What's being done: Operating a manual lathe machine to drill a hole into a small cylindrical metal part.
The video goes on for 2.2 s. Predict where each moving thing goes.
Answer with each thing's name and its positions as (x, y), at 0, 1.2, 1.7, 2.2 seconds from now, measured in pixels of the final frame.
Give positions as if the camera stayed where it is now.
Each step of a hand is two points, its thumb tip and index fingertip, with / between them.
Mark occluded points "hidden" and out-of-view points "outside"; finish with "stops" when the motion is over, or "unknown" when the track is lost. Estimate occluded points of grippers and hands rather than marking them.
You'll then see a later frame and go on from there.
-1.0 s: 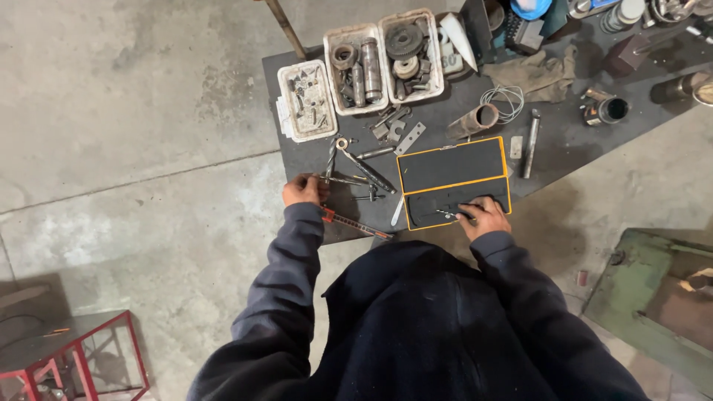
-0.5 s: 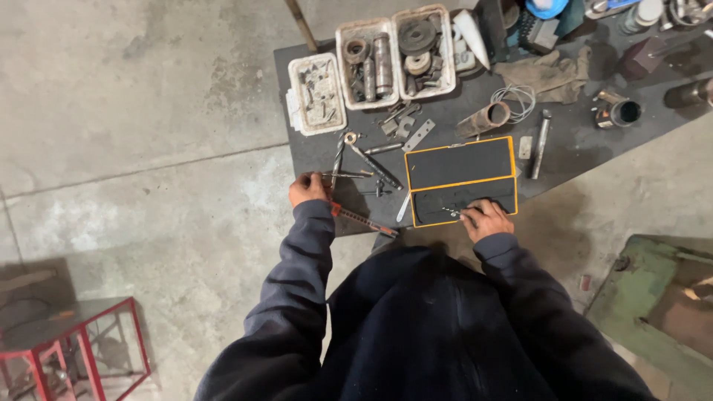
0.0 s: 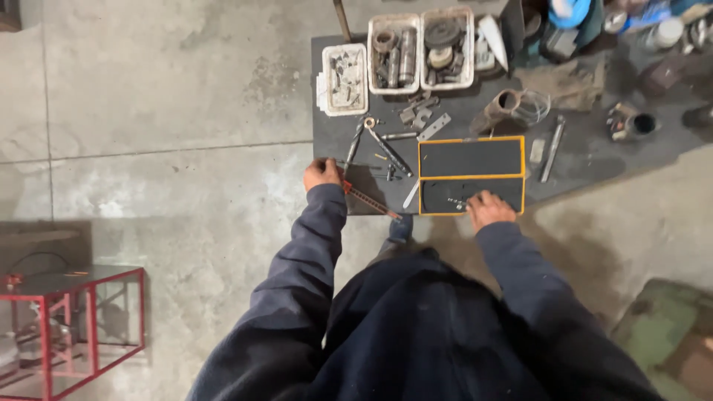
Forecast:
small silver twist drill bit: (459, 202) (476, 178) (470, 176) (471, 191)
left hand: (331, 160)/(335, 164) (364, 146)/(357, 148) (365, 150)/(357, 147) (366, 144)/(356, 143)
right hand: (469, 212)/(471, 207) (479, 190)/(476, 184) (476, 191)/(465, 195) (471, 199)/(476, 196)

